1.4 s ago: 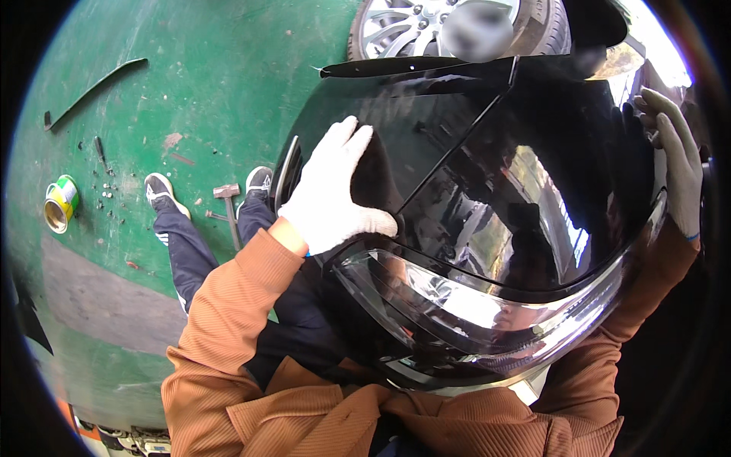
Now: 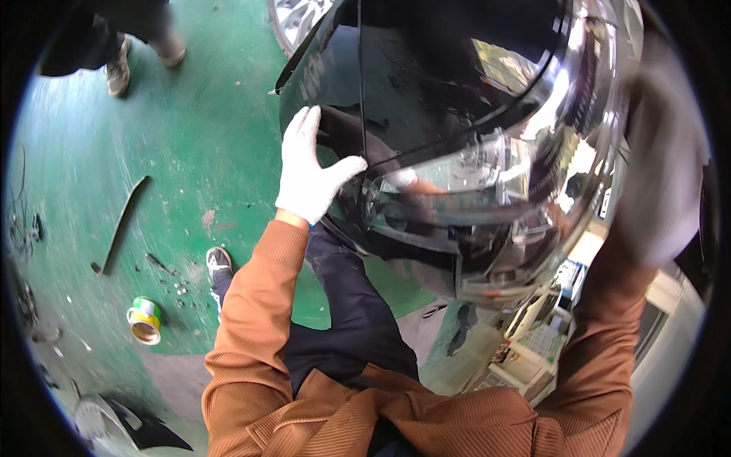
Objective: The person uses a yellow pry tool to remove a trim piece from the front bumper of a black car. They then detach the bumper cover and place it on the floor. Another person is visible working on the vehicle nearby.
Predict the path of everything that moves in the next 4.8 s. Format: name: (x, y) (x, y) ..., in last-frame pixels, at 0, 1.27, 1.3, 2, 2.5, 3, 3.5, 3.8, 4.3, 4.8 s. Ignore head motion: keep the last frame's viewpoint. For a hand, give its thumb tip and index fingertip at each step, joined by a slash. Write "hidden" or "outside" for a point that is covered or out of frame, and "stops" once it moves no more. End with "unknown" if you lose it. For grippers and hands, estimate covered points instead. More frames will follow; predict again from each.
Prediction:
left hand: (355, 165)/(311, 112) (358, 114)/(348, 71) (356, 111)/(346, 68) (354, 106)/(349, 54) (370, 87)/(366, 30) (380, 100)/(374, 27) (379, 85)/(379, 21) (402, 103)/(403, 31) (389, 91)/(378, 33) (443, 137)/(456, 64)
right hand: (643, 111)/(636, 59) (343, 227)/(330, 216) (344, 229)/(332, 218) (416, 283)/(430, 286) (426, 292)/(443, 297) (446, 302)/(459, 291) (432, 292)/(449, 299) (428, 290)/(445, 303) (430, 277)/(446, 295) (430, 280)/(447, 297)

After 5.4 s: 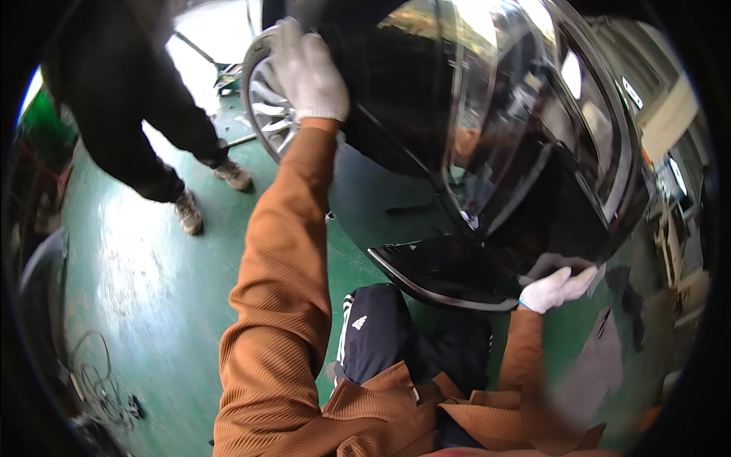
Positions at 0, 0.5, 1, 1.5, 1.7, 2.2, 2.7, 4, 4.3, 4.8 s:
left hand: (316, 39)/(290, 25) (312, 84)/(294, 73) (348, 161)/(320, 140) (353, 169)/(325, 152) (349, 185)/(327, 171) (312, 418)/(303, 421) (281, 390)/(274, 391) (324, 77)/(345, 81) (334, 93)/(341, 80) (338, 92)/(355, 84)
right hand: (567, 268)/(594, 267) (570, 264)/(597, 266) (566, 263)/(594, 263) (568, 266)/(594, 262) (568, 263)/(595, 259) (502, 296)/(501, 278) (450, 286)/(440, 278) (341, 167)/(344, 119) (312, 122)/(336, 91) (306, 114)/(338, 76)

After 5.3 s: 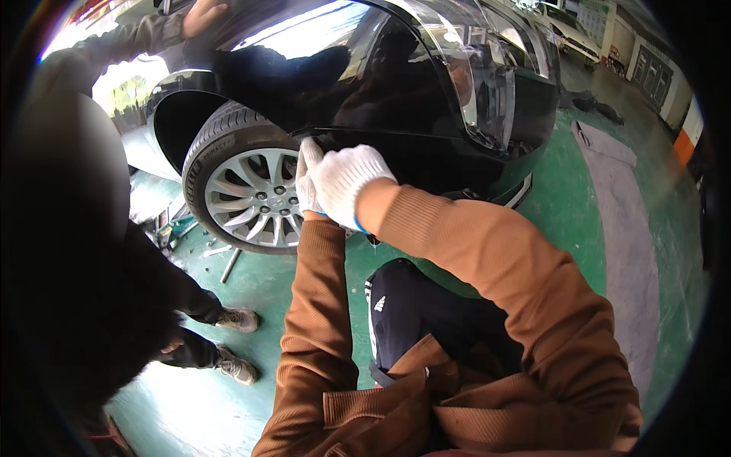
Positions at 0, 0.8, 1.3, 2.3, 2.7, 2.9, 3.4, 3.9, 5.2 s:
black front bumper cover: (457, 166) (457, 166) (457, 166) (457, 166) (457, 166) (457, 166) (457, 166) (430, 178) (421, 179)
left hand: (313, 148)/(322, 137) (293, 153)/(294, 143) (430, 332)/(427, 331) (278, 130)/(303, 129) (274, 138)/(291, 138) (285, 127)/(300, 127) (282, 128)/(289, 127) (293, 122)/(299, 126) (290, 139)/(289, 127)
right hand: (326, 184)/(317, 142) (574, 369)/(570, 366) (495, 398)/(492, 400) (488, 351)/(484, 356) (510, 262)/(503, 265) (534, 189)/(535, 185) (550, 159)/(555, 159) (534, 153)/(538, 147) (533, 148)/(536, 144)

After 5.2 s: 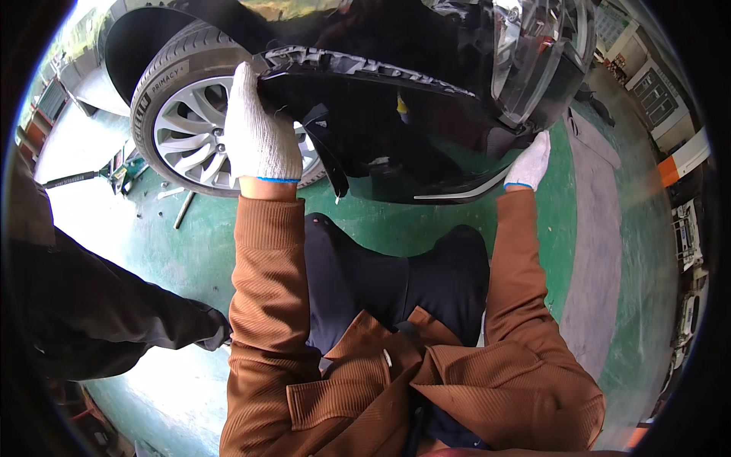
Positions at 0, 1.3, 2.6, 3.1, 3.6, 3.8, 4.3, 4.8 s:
thin flat metal pry tool: (170, 193) (170, 193) (170, 193) (170, 193) hidden hidden hidden (182, 168)
left hand: (261, 68)/(263, 53) (224, 253)/(230, 251) (341, 405)/(343, 404) (184, 278)/(182, 283) (197, 195)/(192, 190) (212, 186)/(208, 182) (162, 215)/(162, 214) (152, 227)/(149, 222)
right hand: (544, 133)/(545, 128) (473, 217)/(464, 216) (373, 198)/(357, 187) (412, 168)/(395, 161) (529, 194)/(505, 185) (438, 208)/(453, 210) (310, 231)/(311, 233) (186, 159)/(175, 155)

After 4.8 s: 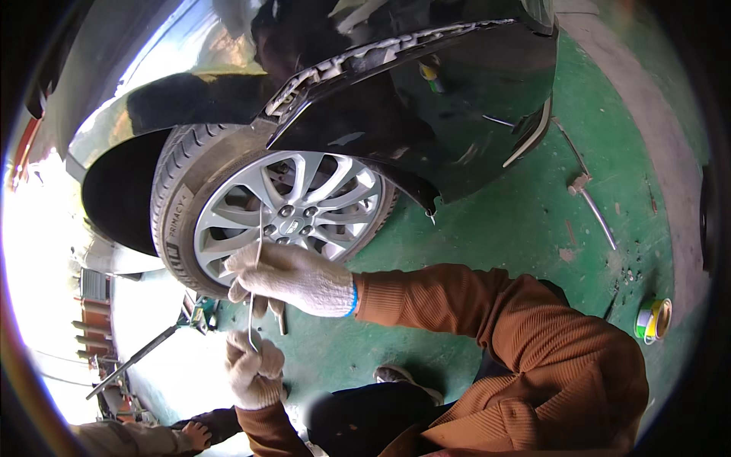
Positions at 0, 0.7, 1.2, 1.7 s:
thin flat metal pry tool: (255, 274) (247, 196) (245, 154) (193, 182)
left hand: (253, 356)/(248, 351) (215, 261)/(212, 248) (184, 249)/(182, 211) (154, 261)/(160, 230)
right hand: (247, 274)/(233, 274) (227, 184)/(204, 176) (217, 148)/(204, 159) (196, 160)/(188, 168)

